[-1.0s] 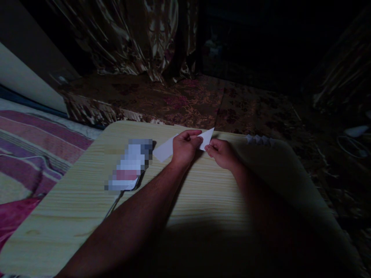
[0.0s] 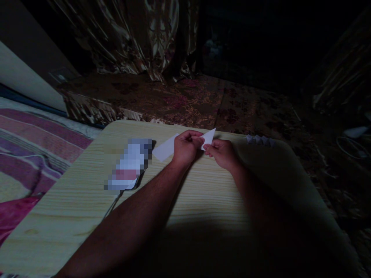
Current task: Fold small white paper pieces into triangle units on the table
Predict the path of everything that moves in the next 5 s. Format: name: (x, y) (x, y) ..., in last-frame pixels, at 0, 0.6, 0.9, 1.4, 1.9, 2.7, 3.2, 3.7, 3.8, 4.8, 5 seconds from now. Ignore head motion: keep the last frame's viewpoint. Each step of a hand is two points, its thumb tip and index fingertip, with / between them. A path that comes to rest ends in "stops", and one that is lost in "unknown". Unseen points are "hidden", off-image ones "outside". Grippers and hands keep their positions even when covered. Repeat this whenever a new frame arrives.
small folded white paper: (207, 138) (205, 138) (205, 137) (203, 138) (200, 147) (204, 146) (202, 144) (203, 144) (203, 145) (213, 138) (212, 139)
left hand: (206, 139)/(203, 137) (203, 138)/(200, 135) (203, 137)/(200, 134) (209, 145)/(209, 142) (206, 141)/(204, 141) (210, 143)/(205, 144) (206, 139)/(202, 141) (207, 139)/(203, 141) (205, 138)/(202, 141) (212, 142)/(210, 134) (215, 145)/(211, 137)
right hand: (205, 146)/(207, 151) (204, 148)/(209, 153) (206, 146)/(207, 151) (207, 149)/(209, 153) (204, 150)/(207, 155) (208, 148)/(210, 151) (212, 148)/(212, 151) (209, 148)/(210, 149) (210, 149)/(211, 150) (215, 139)/(217, 142) (214, 140)/(216, 142)

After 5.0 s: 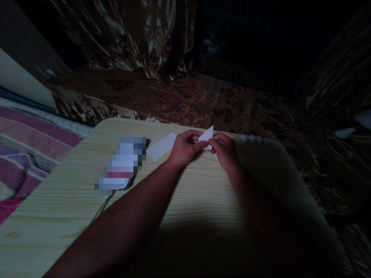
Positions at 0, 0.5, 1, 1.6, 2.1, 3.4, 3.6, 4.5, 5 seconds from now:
small folded white paper: (206, 138) (207, 143) (206, 144) (202, 146) (203, 146) stops
left hand: (210, 145)/(206, 136) (208, 143)/(207, 139) (202, 143)/(205, 139) (200, 141)/(202, 139) (203, 139)/(202, 139) (205, 141)/(200, 136) stops

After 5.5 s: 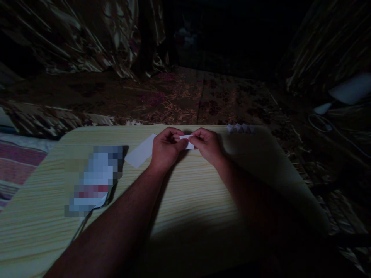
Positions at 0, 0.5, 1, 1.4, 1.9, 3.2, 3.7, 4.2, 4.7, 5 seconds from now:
small folded white paper: (187, 142) (188, 142) (189, 143) (189, 145) (194, 141) (198, 137) (196, 139) stops
left hand: (189, 141)/(184, 136) (189, 141)/(184, 136) (189, 141)/(184, 135) (188, 140)/(182, 135) (180, 136)/(174, 133) (188, 136)/(186, 147) (191, 140)/(189, 146) (192, 141)/(188, 147) (190, 140)/(188, 145) (189, 139)/(188, 145)
right hand: (189, 138)/(191, 139) (189, 138)/(191, 139) (190, 138)/(191, 140) (190, 139)/(192, 141) (196, 135)/(199, 137) (201, 131)/(203, 134) (198, 134)/(201, 136) stops

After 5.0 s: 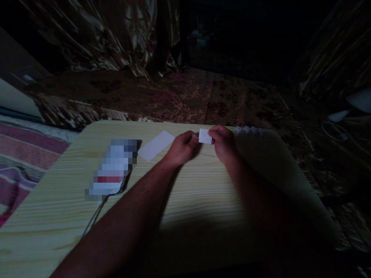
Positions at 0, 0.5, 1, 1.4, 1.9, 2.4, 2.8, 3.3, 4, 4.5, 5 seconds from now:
small folded white paper: (205, 137) (198, 134) (194, 135) (196, 141) (197, 142) (198, 142) (197, 142) (197, 145) (198, 146) (198, 144) (198, 142)
right hand: (209, 132)/(210, 134) (204, 135)/(207, 135) (200, 138)/(203, 139) (201, 136)/(202, 137) (200, 138)/(201, 139) (200, 138)/(200, 139) (201, 137)/(201, 139) (199, 141)/(199, 142) (202, 141)/(202, 142) stops

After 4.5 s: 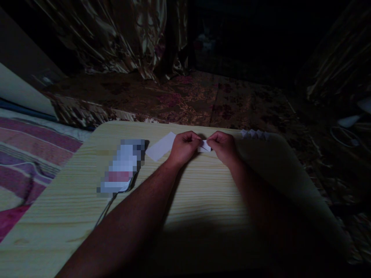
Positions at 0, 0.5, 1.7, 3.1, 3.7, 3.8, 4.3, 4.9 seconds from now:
small folded white paper: (204, 146) (204, 144) (205, 148) (204, 139) (203, 136) (203, 136) (201, 136) (203, 138)
left hand: (201, 141)/(201, 142) (205, 144)/(203, 143) (202, 144)/(201, 145) (204, 140)/(202, 137) (205, 143)/(201, 139) (205, 143)/(201, 138) (201, 139)/(200, 134) (201, 138)/(202, 134)
right hand: (208, 142)/(208, 142) (208, 141)/(208, 142) (207, 143)/(206, 143) (208, 138)/(209, 141) (205, 141)/(206, 144) (205, 141)/(207, 144) (205, 141)/(206, 145) (203, 139)/(205, 135)

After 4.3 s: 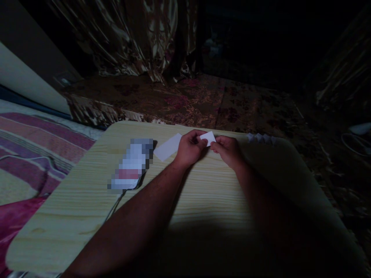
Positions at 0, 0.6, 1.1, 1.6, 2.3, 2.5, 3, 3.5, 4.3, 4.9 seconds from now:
small folded white paper: (208, 138) (211, 141) (211, 139) (211, 136) (212, 140) (212, 142) (211, 146) (211, 144) (210, 144) (209, 146)
left hand: (208, 141)/(207, 136) (208, 140)/(210, 136) (211, 140)/(212, 137) (208, 141)/(210, 138) (207, 142)/(210, 138) (209, 141)/(210, 137) (211, 140)/(211, 141) (211, 141)/(209, 139) (214, 144)/(210, 140) (216, 147)/(211, 141)
right hand: (212, 143)/(212, 147) (211, 141)/(213, 137) (210, 140)/(214, 136) (218, 135)/(216, 133) (215, 139)/(214, 137) (216, 140)/(214, 138) (219, 142)/(216, 140) (213, 142)/(214, 136) (212, 144)/(212, 138) (211, 144)/(212, 143)

